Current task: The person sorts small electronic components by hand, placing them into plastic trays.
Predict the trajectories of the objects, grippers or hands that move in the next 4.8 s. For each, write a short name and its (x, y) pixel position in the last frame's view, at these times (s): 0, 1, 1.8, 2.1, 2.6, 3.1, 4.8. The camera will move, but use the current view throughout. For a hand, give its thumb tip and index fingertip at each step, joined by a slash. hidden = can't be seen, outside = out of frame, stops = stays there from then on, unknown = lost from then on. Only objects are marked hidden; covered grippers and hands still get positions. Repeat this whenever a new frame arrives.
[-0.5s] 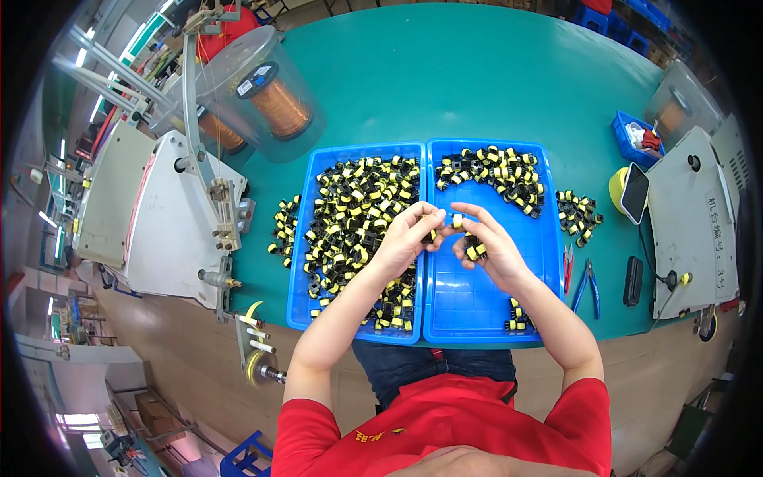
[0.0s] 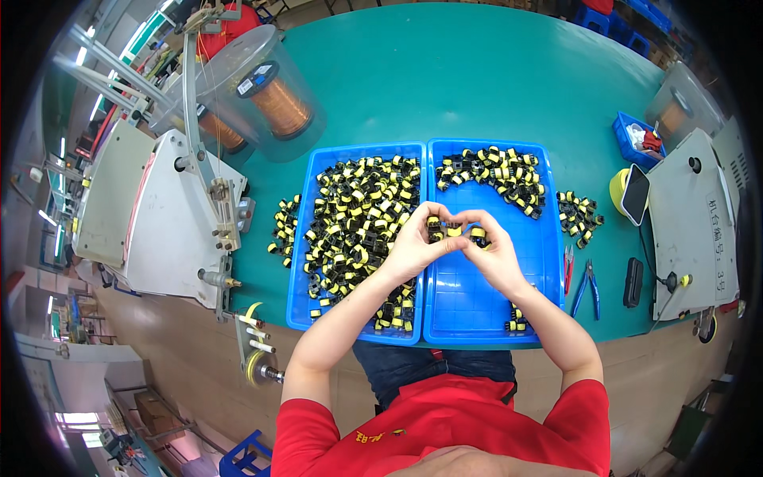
handful of yellow and black bobbins: (436, 230) (437, 229) (433, 233) (438, 234) (434, 223) (435, 234) (320, 182)
few yellow and black bobbins: (478, 237) (475, 254) (468, 234) (474, 231) (475, 228) (477, 222) hidden
left hand: (458, 229)/(451, 211) (455, 233)/(458, 224) (459, 239)/(451, 225) (459, 241)/(456, 224) (427, 202)/(443, 199) (431, 209)/(446, 212) (325, 170)/(325, 166)
right hand: (458, 236)/(458, 214) (477, 212)/(455, 216) (471, 223)/(454, 216) (478, 213)/(453, 215) (477, 212)/(464, 208) (465, 226)/(460, 207) (478, 250)/(471, 237)

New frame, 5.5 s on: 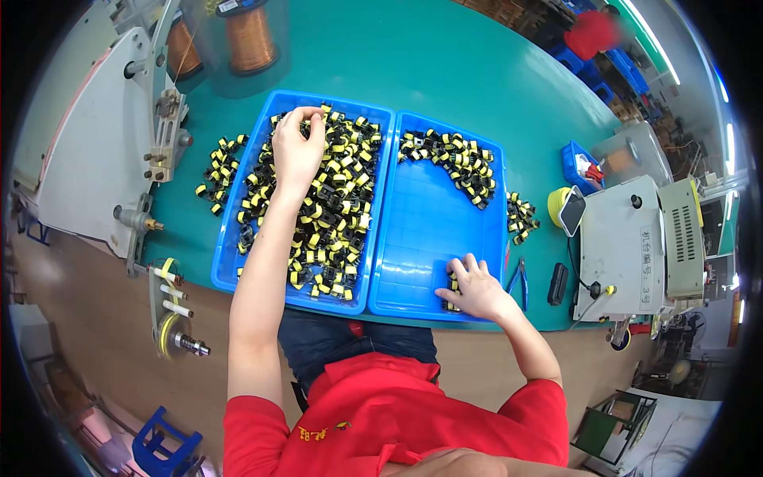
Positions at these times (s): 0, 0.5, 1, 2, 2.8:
small cluster of yellow and black bobbins: (454, 293) (444, 292) (440, 291) (417, 283) (435, 272)
right hand: (440, 293)/(453, 269) (441, 292)/(450, 272) (443, 291)/(447, 268) (410, 305)/(395, 275) (430, 283)/(425, 251)

